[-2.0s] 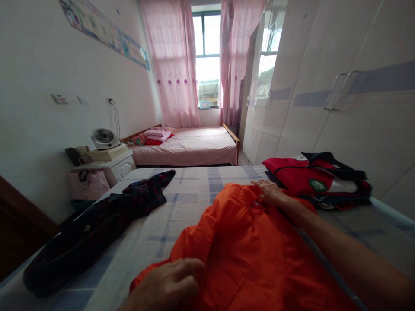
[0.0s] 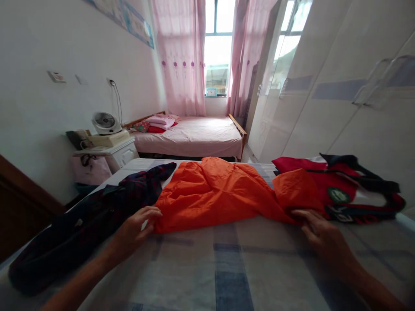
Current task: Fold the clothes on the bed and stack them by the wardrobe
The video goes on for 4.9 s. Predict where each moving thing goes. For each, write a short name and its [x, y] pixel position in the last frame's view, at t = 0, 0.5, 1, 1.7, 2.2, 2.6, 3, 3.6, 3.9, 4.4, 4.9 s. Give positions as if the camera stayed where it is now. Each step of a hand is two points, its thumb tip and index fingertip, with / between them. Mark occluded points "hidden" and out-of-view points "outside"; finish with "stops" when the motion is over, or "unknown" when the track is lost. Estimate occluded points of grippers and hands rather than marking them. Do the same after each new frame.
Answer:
orange hooded jacket: [224, 197] [224, 196] [225, 229] [218, 227] [220, 231] [222, 225] [221, 231] [220, 229] [223, 225] [227, 198] [228, 198]
left hand: [157, 223]/[165, 221] [176, 207]/[178, 204] [162, 259]/[163, 266] [165, 199]/[166, 197] [170, 195]/[174, 189] [190, 198]/[191, 187] [186, 199]/[187, 190] [140, 281]/[163, 257] [138, 260]/[150, 250] [162, 191]/[160, 190] [160, 196]/[156, 182]
right hand: [301, 224]/[290, 214] [250, 185]/[248, 182] [315, 267]/[308, 266] [268, 218]/[259, 210] [292, 200]/[288, 196] [251, 182]/[249, 177] [266, 191]/[263, 185] unknown

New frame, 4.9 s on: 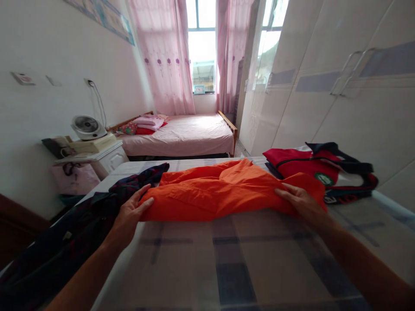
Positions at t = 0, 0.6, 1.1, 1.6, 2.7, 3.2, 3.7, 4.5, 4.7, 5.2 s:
orange hooded jacket: [224, 192] [230, 219] [233, 221] [230, 220] [240, 218] [235, 220] stops
left hand: [154, 197]/[149, 184] [152, 240]/[150, 219] [149, 244]/[148, 223] [179, 253]/[185, 226] [260, 170]/[258, 168] [191, 220]/[177, 200] [181, 227]/[184, 212] [166, 254]/[175, 253] [192, 222]/[194, 213] [208, 222]/[212, 206]
right hand: [276, 189]/[266, 185] [296, 222]/[287, 219] [293, 225]/[292, 222] [244, 242]/[234, 221] [245, 243]/[235, 220] [252, 257]/[238, 234] [281, 256]/[267, 241] [289, 240]/[282, 241] [281, 232]/[269, 226] [264, 240]/[247, 224]

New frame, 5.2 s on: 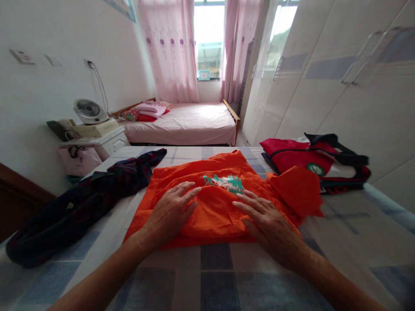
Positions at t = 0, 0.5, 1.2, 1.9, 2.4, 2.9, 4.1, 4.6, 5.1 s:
orange hooded jacket: [219, 203] [217, 203] [210, 207] [213, 207] [215, 209] [221, 209] [217, 206] [220, 210] [217, 212]
left hand: [195, 202]/[200, 189] [182, 228]/[187, 205] [170, 168]/[171, 170] [155, 184]/[161, 183] [151, 196]/[157, 201] [181, 199]/[185, 188] [209, 227]/[217, 216] [198, 190]/[201, 189] [169, 187]/[173, 177]
right hand: [245, 220]/[231, 205] [223, 225]/[217, 205] [232, 154]/[233, 157] [252, 166]/[253, 163] [250, 173]/[248, 176] unknown

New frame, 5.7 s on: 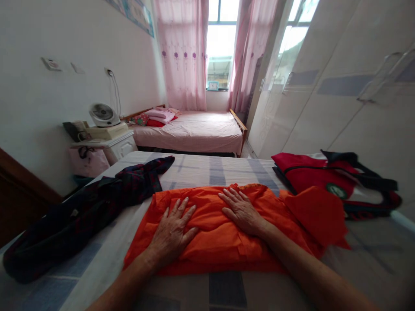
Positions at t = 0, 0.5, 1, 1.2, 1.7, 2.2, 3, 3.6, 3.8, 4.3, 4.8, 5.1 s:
orange hooded jacket: [224, 228] [222, 229] [221, 227] [218, 229] [215, 227] [219, 227] [229, 221] [179, 234] [180, 233] [186, 231] [207, 224] [207, 223]
left hand: [197, 228]/[195, 207] [194, 226]/[194, 207] [194, 226]/[194, 207] [194, 226]/[194, 207] [193, 226]/[193, 207] [195, 227]/[194, 208] [216, 241]/[212, 218] [164, 310]/[182, 292] [136, 284]/[161, 266] [148, 229]/[155, 221] [178, 190]/[175, 191] [178, 195]/[178, 189]
right hand: [222, 210]/[218, 196] [328, 201]/[338, 195] [355, 189]/[342, 180] [320, 187]/[307, 183] [254, 232]/[246, 217] [290, 208]/[289, 213] [263, 191]/[258, 183] [128, 239]/[131, 243] [182, 186]/[182, 171] [203, 193]/[208, 199] [247, 205]/[246, 201] [237, 200]/[231, 195]

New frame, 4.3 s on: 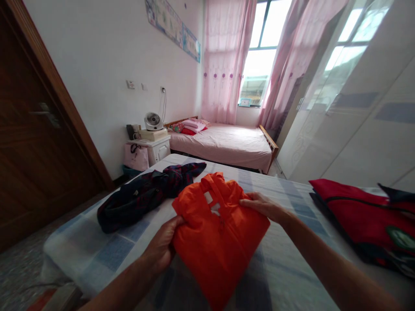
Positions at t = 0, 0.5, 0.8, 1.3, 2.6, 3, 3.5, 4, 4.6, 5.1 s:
orange hooded jacket: [217, 232] [235, 232] [237, 230] [237, 231] [237, 231] [237, 231] [237, 231] [240, 232] [241, 234] [237, 229]
left hand: [191, 218]/[194, 214] [214, 193]/[209, 194] [214, 197]/[212, 192] [231, 185]/[234, 184] [239, 204]/[244, 196] [229, 206]/[224, 193] [229, 205]/[225, 194] [249, 199]/[249, 203] [243, 197]/[247, 198] [231, 219]/[230, 199]
right hand: [239, 200]/[240, 207] [281, 224]/[278, 221] [272, 215]/[264, 209] [280, 200]/[277, 190] [265, 190]/[262, 182] [248, 208]/[254, 199] [256, 208]/[256, 197] [254, 209]/[256, 197] [253, 209]/[256, 195] [248, 205]/[250, 190]

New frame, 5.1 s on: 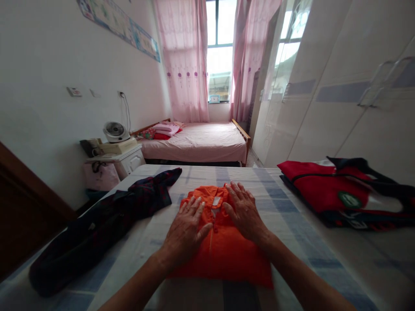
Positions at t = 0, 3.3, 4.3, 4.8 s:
dark plaid shirt: [105, 223] [105, 223] [103, 223] [100, 261]
left hand: [210, 226]/[206, 205] [197, 256]/[205, 246] [103, 237]/[90, 223] [177, 231]/[179, 208]
right hand: [225, 206]/[225, 189] [280, 219]/[279, 215] [258, 231]/[256, 224] [256, 227]/[254, 222]

